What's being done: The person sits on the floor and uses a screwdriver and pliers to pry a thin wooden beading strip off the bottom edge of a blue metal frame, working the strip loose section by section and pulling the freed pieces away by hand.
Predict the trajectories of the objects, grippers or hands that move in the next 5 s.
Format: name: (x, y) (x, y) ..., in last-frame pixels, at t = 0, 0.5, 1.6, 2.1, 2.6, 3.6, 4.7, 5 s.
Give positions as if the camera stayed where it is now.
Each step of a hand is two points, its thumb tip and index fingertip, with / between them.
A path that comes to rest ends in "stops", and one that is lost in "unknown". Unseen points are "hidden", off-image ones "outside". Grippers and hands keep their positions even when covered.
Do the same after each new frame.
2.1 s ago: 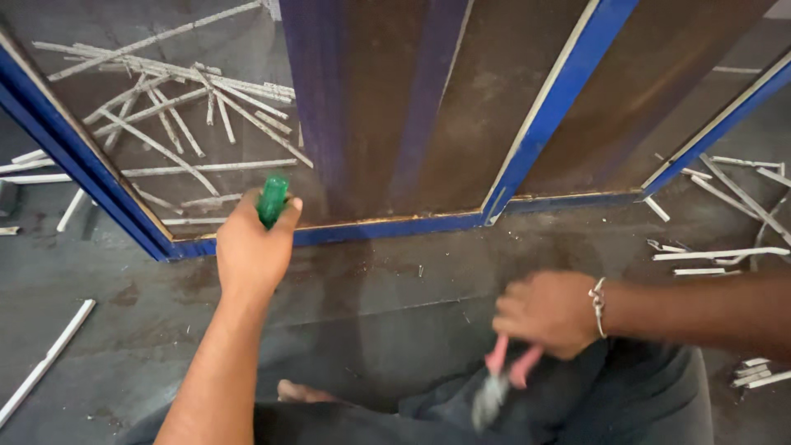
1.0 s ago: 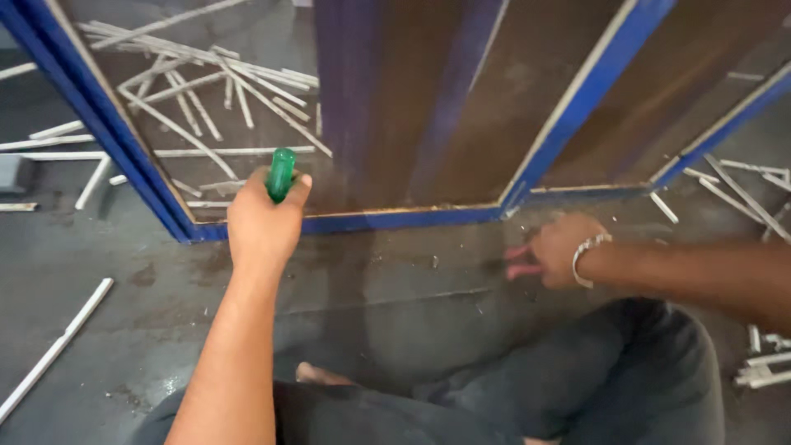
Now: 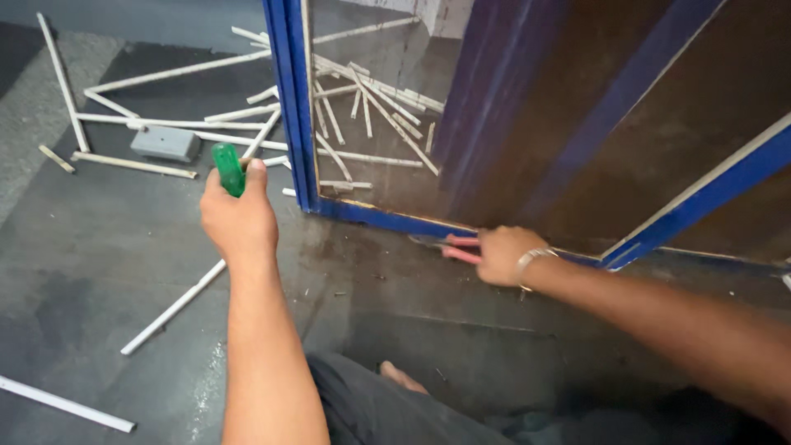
green-handled screwdriver with yellow shaft: (235, 192) (280, 169) (309, 216) (304, 223) (304, 230) (300, 239) (301, 252) (301, 254)
red-handled pliers: (457, 248) (545, 297) (568, 277) (567, 275) (568, 278) (564, 281) stops
left hand: (256, 163)/(245, 163) (314, 135)/(293, 125) (356, 208)/(319, 210) (331, 216)/(311, 213) (328, 213)/(322, 225) (325, 211)/(323, 228) (323, 215)/(327, 225) (326, 218)/(328, 227)
right hand: (492, 275)/(493, 264) (575, 312)/(563, 278) (583, 295)/(590, 260) (586, 293)/(587, 264) (583, 297)/(587, 267) stops

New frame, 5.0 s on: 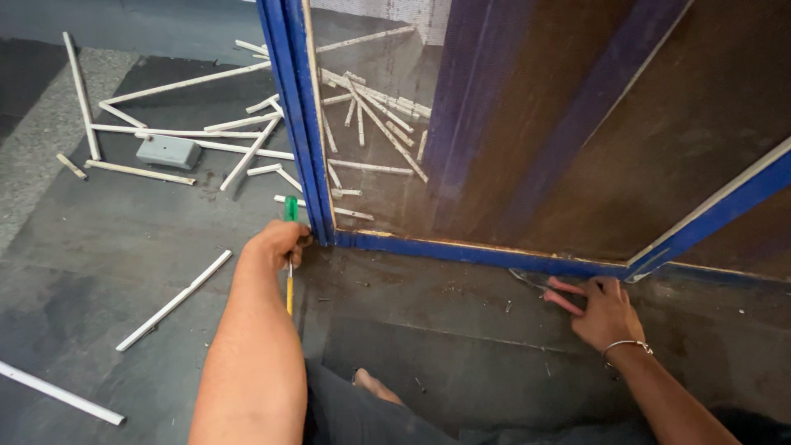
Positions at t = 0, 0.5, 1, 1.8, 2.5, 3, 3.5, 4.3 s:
green-handled screwdriver with yellow shaft: (290, 260) (287, 258) (299, 204) (473, 228) (525, 207) (571, 185) (589, 163) (590, 160)
red-handled pliers: (556, 293) (556, 292) (553, 302) (542, 299) (546, 298) (772, 229) outside outside
left hand: (315, 224)/(318, 233) (317, 224)/(315, 234) (305, 202)/(284, 214) (458, 176)/(437, 211) (545, 160)/(521, 190) (622, 143)/(596, 170) (632, 143)/(601, 167) (632, 141)/(604, 160)
right hand: (579, 314)/(580, 283) (577, 316)/(577, 283) (604, 280)/(646, 262) (557, 321)/(572, 287) (538, 313)/(558, 285) (745, 233)/(748, 219) outside outside/(771, 77)

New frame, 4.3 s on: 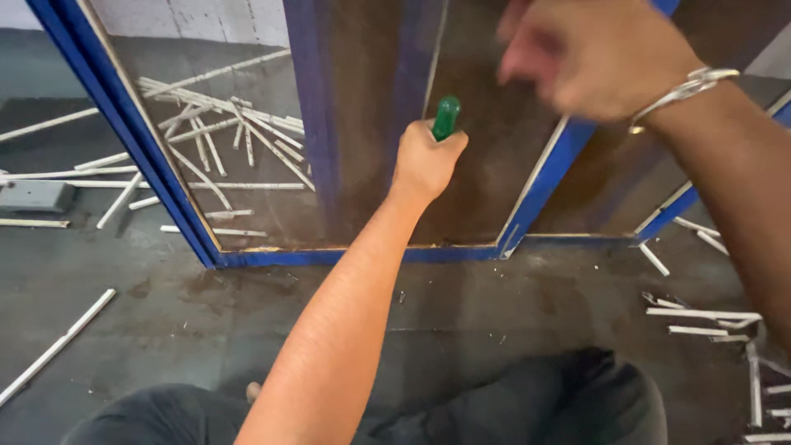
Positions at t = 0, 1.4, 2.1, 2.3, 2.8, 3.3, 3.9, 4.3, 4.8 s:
green-handled screwdriver with yellow shaft: (433, 155) (421, 188) (445, 272) (437, 316) (438, 357) (505, 272) (506, 283) (503, 261) (503, 276)
red-handled pliers: (525, 52) (510, 339) stops
left hand: (460, 134)/(444, 153) (407, 241)/(396, 216) (377, 255)/(369, 233) (375, 255)/(369, 235) (373, 255)/(369, 234) (375, 253)/(369, 236) (374, 247)/(367, 238) stops
right hand: (550, 89)/(529, 73) (424, 130)/(427, 137) (454, 292)/(452, 295) (440, 386)/(445, 390) (440, 417)/(434, 392) (552, 305)/(536, 276) (543, 288)/(540, 287) (538, 274)/(548, 284) (523, 287)/(524, 275)

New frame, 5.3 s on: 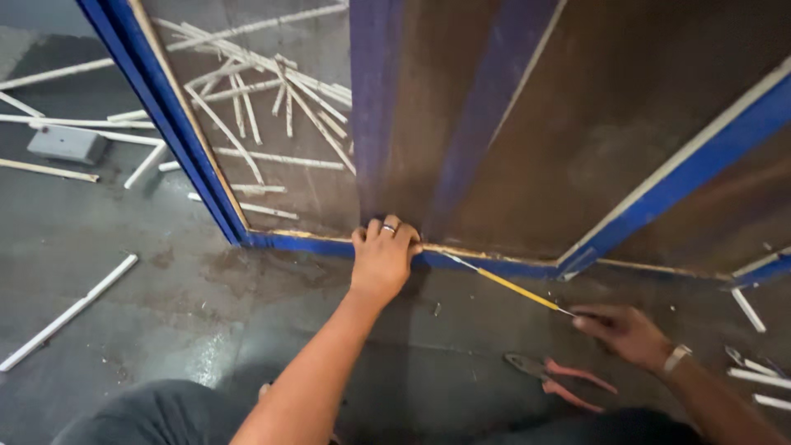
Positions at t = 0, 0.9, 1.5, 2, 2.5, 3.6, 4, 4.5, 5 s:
green-handled screwdriver with yellow shaft: (549, 305) (554, 327) (539, 313) (540, 281) (429, 286) (540, 284) (535, 301) (520, 290) (503, 286)
blue metal frame with panel: (433, 105) (433, 105) (433, 105) (433, 105) (419, 105) (446, 122) (447, 108) (450, 108) (455, 110)
thin wooden beading strip: (420, 246) (420, 246) (420, 246) (420, 246) (420, 246) (443, 252) stops
left hand: (418, 247)/(415, 238) (418, 246)/(412, 237) (418, 246)/(414, 236) (246, 245)/(207, 234) (268, 243)/(256, 214) (288, 231)/(273, 209) (288, 231)/(275, 214) (287, 230)/(274, 209) (289, 227)/(277, 206)
right hand: (579, 323)/(573, 312) (592, 349)/(599, 345) (571, 319)/(570, 317) (573, 292)/(566, 282) (461, 297)/(457, 287) (574, 293)/(579, 299) (559, 304)/(558, 305) (548, 301)/(542, 295) (532, 294)/(525, 284)

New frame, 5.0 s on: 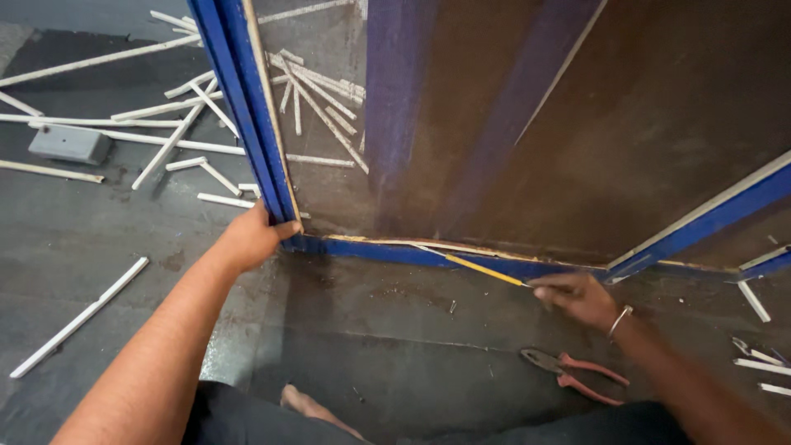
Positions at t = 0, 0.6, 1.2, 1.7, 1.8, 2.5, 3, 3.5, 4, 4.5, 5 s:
green-handled screwdriver with yellow shaft: (514, 281) (511, 267) (515, 272) (507, 282) (512, 276) (509, 283) (486, 264) (475, 266) (472, 269) (475, 248) (483, 257)
blue metal frame with panel: (488, 109) (493, 107) (510, 104) (499, 109) (503, 108) (509, 107) (504, 104) (498, 109) (503, 108) (498, 97) (503, 115)
thin wooden beading strip: (460, 247) (461, 249) (463, 253) (460, 256) (463, 255) (461, 257) (457, 254) (449, 255) (455, 263) (454, 239) (458, 249)
left hand: (300, 226)/(286, 205) (302, 224)/(284, 205) (303, 221)/(287, 199) (303, 224)/(288, 200) (302, 222)/(286, 200) (306, 223)/(287, 198) (300, 219)/(281, 194) (299, 222)/(279, 199) (291, 218)/(273, 196) (307, 235)/(289, 202) (317, 248)/(305, 230)
right hand: (544, 289)/(536, 279) (532, 264)/(525, 256) (540, 294)/(533, 272) (533, 306)/(518, 280) (537, 301)/(523, 278) (535, 303)/(516, 273) (515, 281)/(499, 258) (494, 281)/(471, 251) (495, 275)/(482, 259) (497, 262)/(478, 239) (503, 274)/(485, 251)

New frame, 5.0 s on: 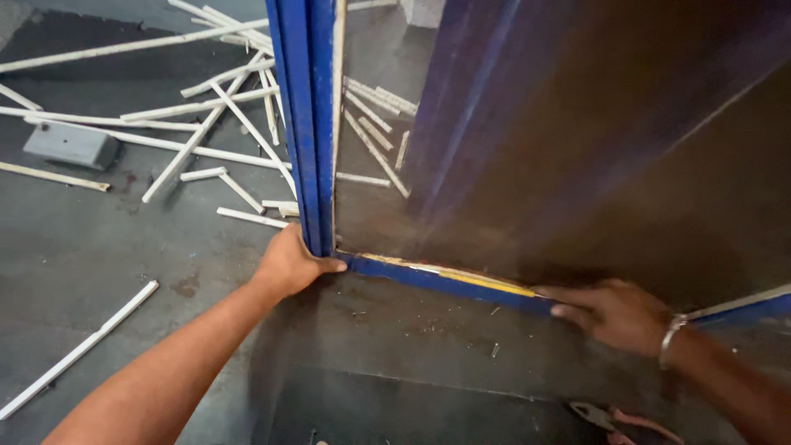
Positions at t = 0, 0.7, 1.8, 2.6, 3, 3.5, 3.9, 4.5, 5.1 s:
green-handled screwdriver with yellow shaft: (526, 292) (526, 299) (534, 301) (543, 299) (540, 298) (447, 264) (567, 380) (564, 385) (565, 391)
blue metal frame with panel: (556, 136) (558, 140) (581, 141) (611, 141) (593, 138) (639, 143) (638, 147) (605, 132) (587, 130)
thin wooden beading strip: (501, 282) (499, 282) (509, 285) (519, 285) (516, 283) (436, 270) (548, 298) stops
left hand: (341, 270)/(328, 248) (344, 269)/(331, 245) (356, 257)/(340, 231) (361, 259)/(345, 232) (359, 257)/(340, 231) (388, 274)/(370, 239) (385, 273)/(371, 242) (373, 269)/(350, 238) (368, 283)/(338, 247)
right hand: (551, 313)/(528, 284) (544, 309)/(536, 280) (547, 319)/(566, 335) (552, 319)/(576, 332) (540, 312)/(574, 328) (473, 286)/(504, 299) (562, 389)/(577, 410) (576, 406)/(589, 434) (575, 411)/(585, 425)

